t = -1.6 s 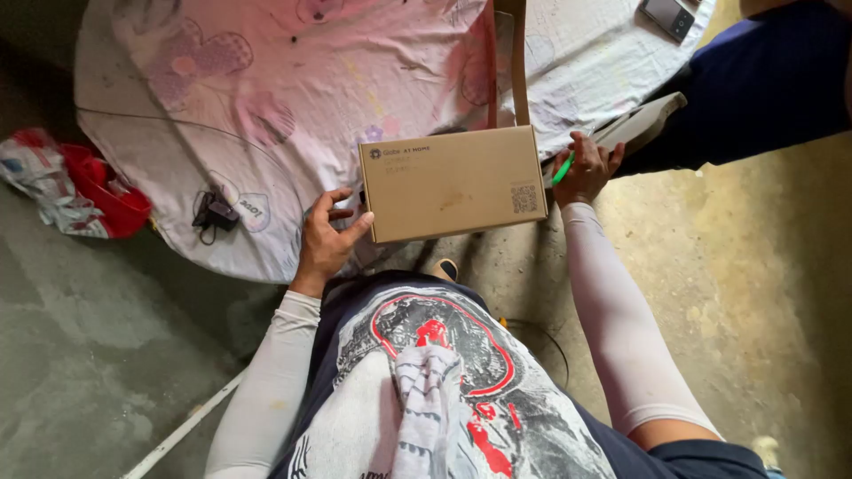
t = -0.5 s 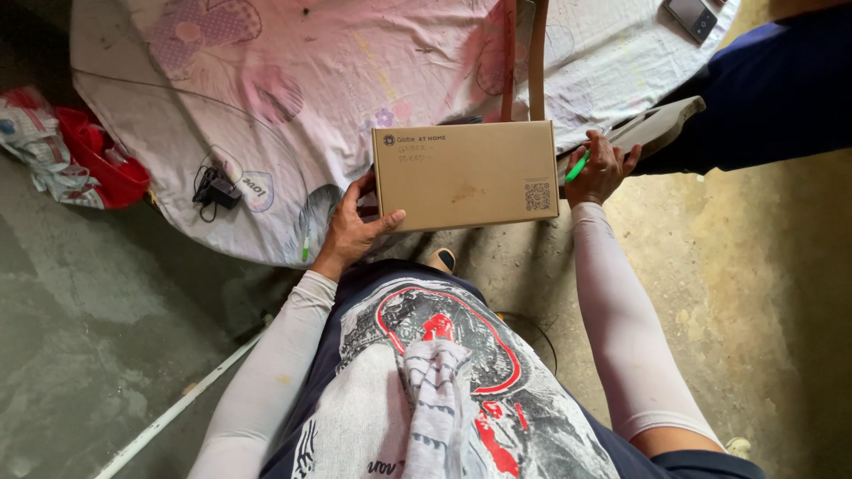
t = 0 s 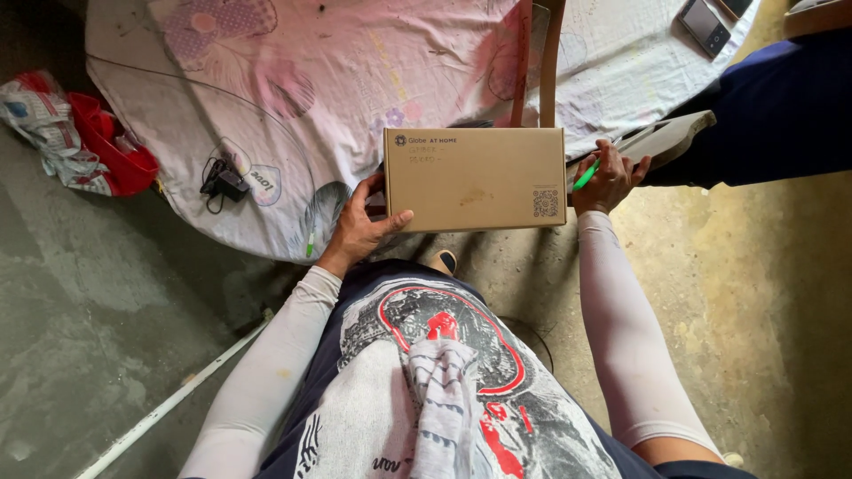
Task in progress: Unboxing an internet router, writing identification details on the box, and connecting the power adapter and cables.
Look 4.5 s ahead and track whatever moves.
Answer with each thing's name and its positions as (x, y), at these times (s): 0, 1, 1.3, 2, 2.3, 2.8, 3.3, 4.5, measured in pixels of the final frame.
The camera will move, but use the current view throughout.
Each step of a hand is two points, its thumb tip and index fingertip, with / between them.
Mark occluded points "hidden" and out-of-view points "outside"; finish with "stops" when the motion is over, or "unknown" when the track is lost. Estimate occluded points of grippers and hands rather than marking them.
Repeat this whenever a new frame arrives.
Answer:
brown cardboard router box: (475, 180) (487, 179) (487, 175) (495, 180) stops
white internet router: hidden hidden (680, 53) (663, 68) (683, 62) (579, 102) (379, 125) (361, 113)
green pen: (586, 174) (615, 165) (688, 115) (671, 122) (691, 135) (589, 210) (555, 203) (496, 191)
left hand: (410, 216)/(386, 173) (410, 217)/(393, 174) (403, 207)/(383, 170) (387, 194)/(364, 166) (377, 171)/(360, 143) (505, 189)/(502, 147) (320, 143)/(333, 117) (297, 123)/(323, 105)
right hand: (593, 157)/(598, 142) (615, 141)/(629, 131) (690, 83)/(702, 99) (654, 88)/(651, 97) (683, 95)/(681, 85) (556, 170)/(564, 142) (512, 180)/(529, 160) (468, 173)/(481, 150)

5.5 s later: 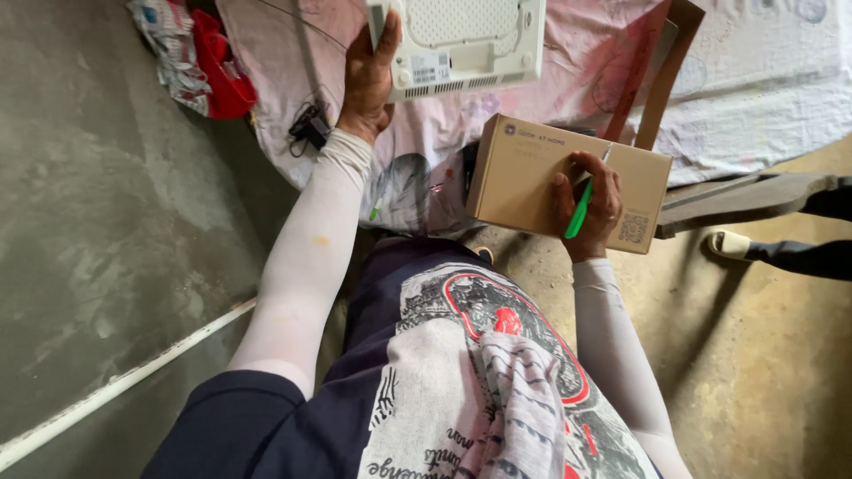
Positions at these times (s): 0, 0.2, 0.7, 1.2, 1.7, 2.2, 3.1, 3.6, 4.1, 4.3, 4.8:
white internet router: (459, 37) (432, 21) (383, 58) (375, 78) (383, 79) (390, 82) (398, 85) (442, 119) (554, 201) (559, 198) (571, 165)
green pen: (583, 201) (587, 202) (588, 203) (593, 201) (593, 200) (594, 201) (593, 203) (600, 190) (648, 195) (652, 196) (701, 209)
left hand: (392, 24)/(410, 14) outside (312, 46)/(336, 35) (307, 72)/(331, 65) (315, 71)/(338, 60) (323, 73)/(347, 62) (333, 74)/(353, 61) (360, 102)/(395, 89) (484, 167)/(509, 165) (488, 164)/(512, 163) (507, 127)/(529, 128)
right hand: (560, 174)/(580, 154) (564, 174)/(585, 156) (565, 172)/(584, 155) (565, 166)/(588, 152) (567, 166)/(589, 151) (568, 167)/(589, 153) (568, 168)/(589, 153) (574, 163)/(595, 144) (615, 146)/(632, 130) (619, 143)/(634, 129) (707, 170)/(679, 153)

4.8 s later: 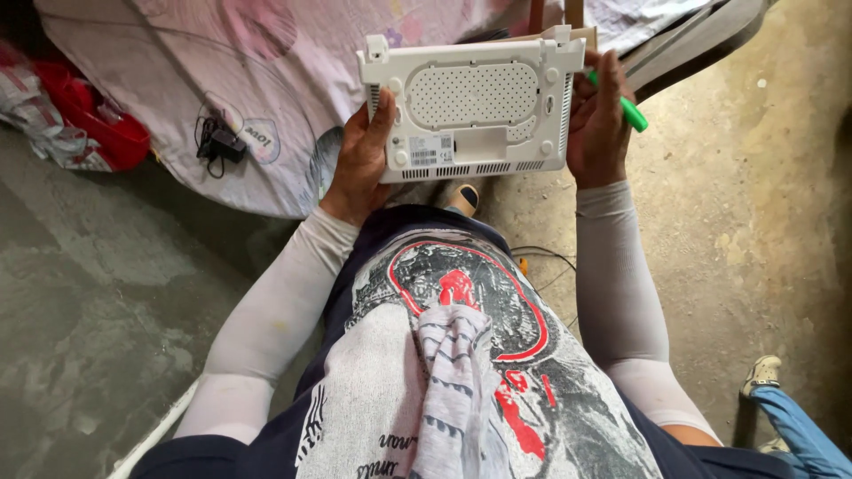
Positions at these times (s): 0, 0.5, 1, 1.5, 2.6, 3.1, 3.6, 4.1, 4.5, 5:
white internet router: (470, 109) (517, 92) (514, 91) (494, 71) (258, 90) (268, 93) (273, 93) (281, 95) stops
green pen: (623, 105) (608, 122) (602, 121) (597, 99) (512, 134) stops
left hand: (384, 96)/(413, 85) (455, 64)/(465, 63) (453, 61)/(464, 63) (423, 56)/(434, 45) (173, 107)/(200, 80) (186, 106)/(213, 81) (195, 112)/(223, 89) (201, 111)/(226, 87) stops
right hand: (614, 61)/(582, 50) (583, 88)/(588, 74) (579, 88)/(585, 77) (573, 69)/(589, 46) (481, 119)/(502, 86) stops

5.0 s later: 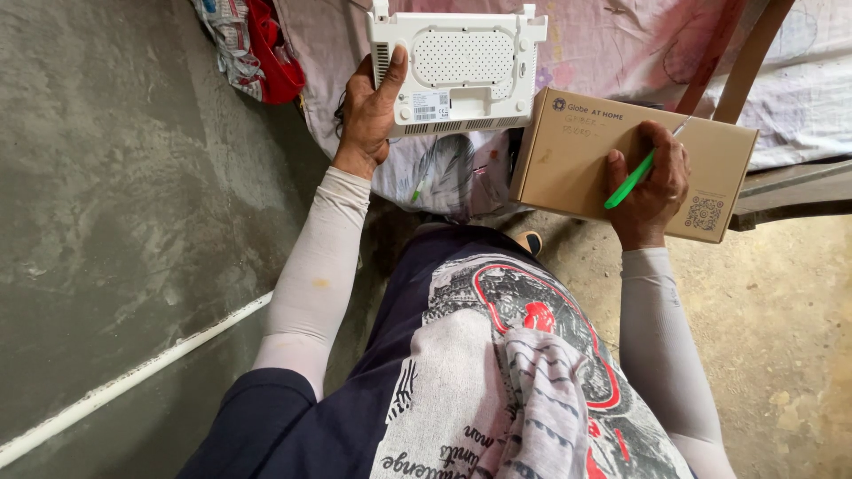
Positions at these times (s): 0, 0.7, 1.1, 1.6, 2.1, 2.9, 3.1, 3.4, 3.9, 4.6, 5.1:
green pen: (638, 173) (637, 171) (637, 171) (636, 170) (638, 167) (639, 168) (640, 168) (641, 167) (643, 168) (661, 169) (662, 171)
right hand: (614, 151)/(643, 130) (613, 150)/(643, 130) (612, 149)/(644, 127) (612, 148)/(642, 127) (614, 147)/(644, 122) (615, 146)/(645, 121) (616, 147)/(645, 122) (615, 146)/(646, 122) (619, 148)/(649, 123) (641, 138)/(668, 119) (644, 138)/(669, 121)

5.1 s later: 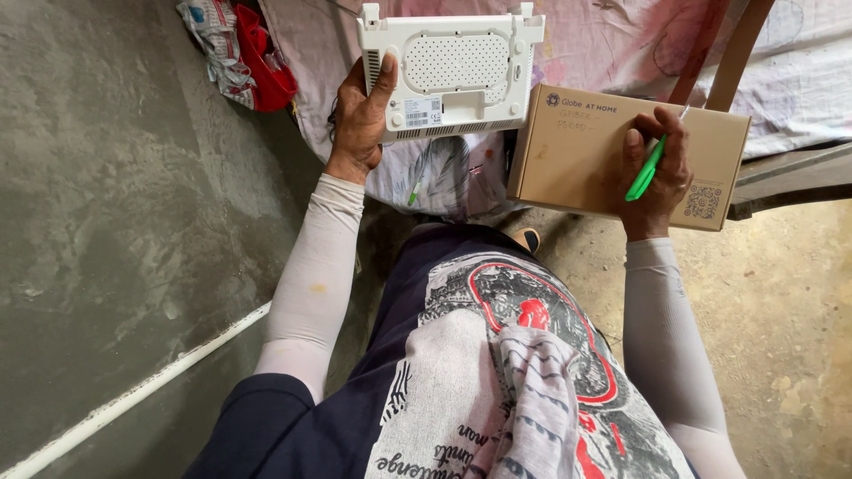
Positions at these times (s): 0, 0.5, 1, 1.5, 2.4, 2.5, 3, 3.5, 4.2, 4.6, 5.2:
white internet router: (450, 75) (451, 75) (426, 73) (419, 72) (418, 75) (419, 75) (418, 72) (435, 81) (442, 88) stops
green pen: (651, 162) (651, 165) (688, 142) (665, 140) (665, 135) (658, 135) (660, 130) (693, 139) stops
left hand: (388, 66)/(401, 47) (390, 66)/(404, 49) (369, 65)/(384, 53) (365, 68)/(381, 55) (363, 72)/(381, 58) (365, 72)/(383, 58) (361, 72)/(381, 58) (372, 79)/(386, 62) (381, 79)/(396, 66) stops
right hand: (633, 130)/(657, 112) (637, 130)/(658, 113) (657, 113)/(649, 102) (624, 120)/(625, 116) (621, 115)/(619, 111) (619, 114)/(617, 111) (620, 111)/(619, 107) (642, 117)/(642, 112) stops

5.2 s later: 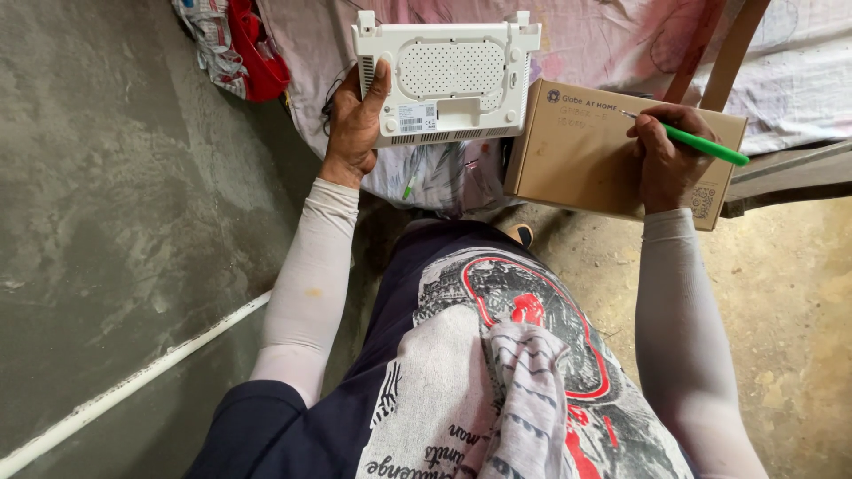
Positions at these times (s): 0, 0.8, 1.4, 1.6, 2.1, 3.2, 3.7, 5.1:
white internet router: (445, 81) (426, 69) (421, 70) (421, 70) (418, 68) (417, 68) (431, 75) (453, 78)
green pen: (694, 140) (665, 141) (662, 139) (664, 138) (668, 140) (669, 140) (693, 146) (701, 144)
left hand: (381, 69)/(396, 56) (367, 60)/(386, 47) (361, 63)/(382, 56) (359, 63)/(382, 53) (360, 63)/(381, 52) (358, 63)/(379, 51) (361, 66)/(381, 45) (384, 63)/(405, 48)
right hand: (647, 115)/(647, 113) (629, 121)/(628, 117) (626, 119)/(626, 117) (625, 118)/(624, 116) (633, 117)/(632, 115) (633, 118)/(629, 120) (652, 122)/(651, 126) (657, 117)/(656, 116)

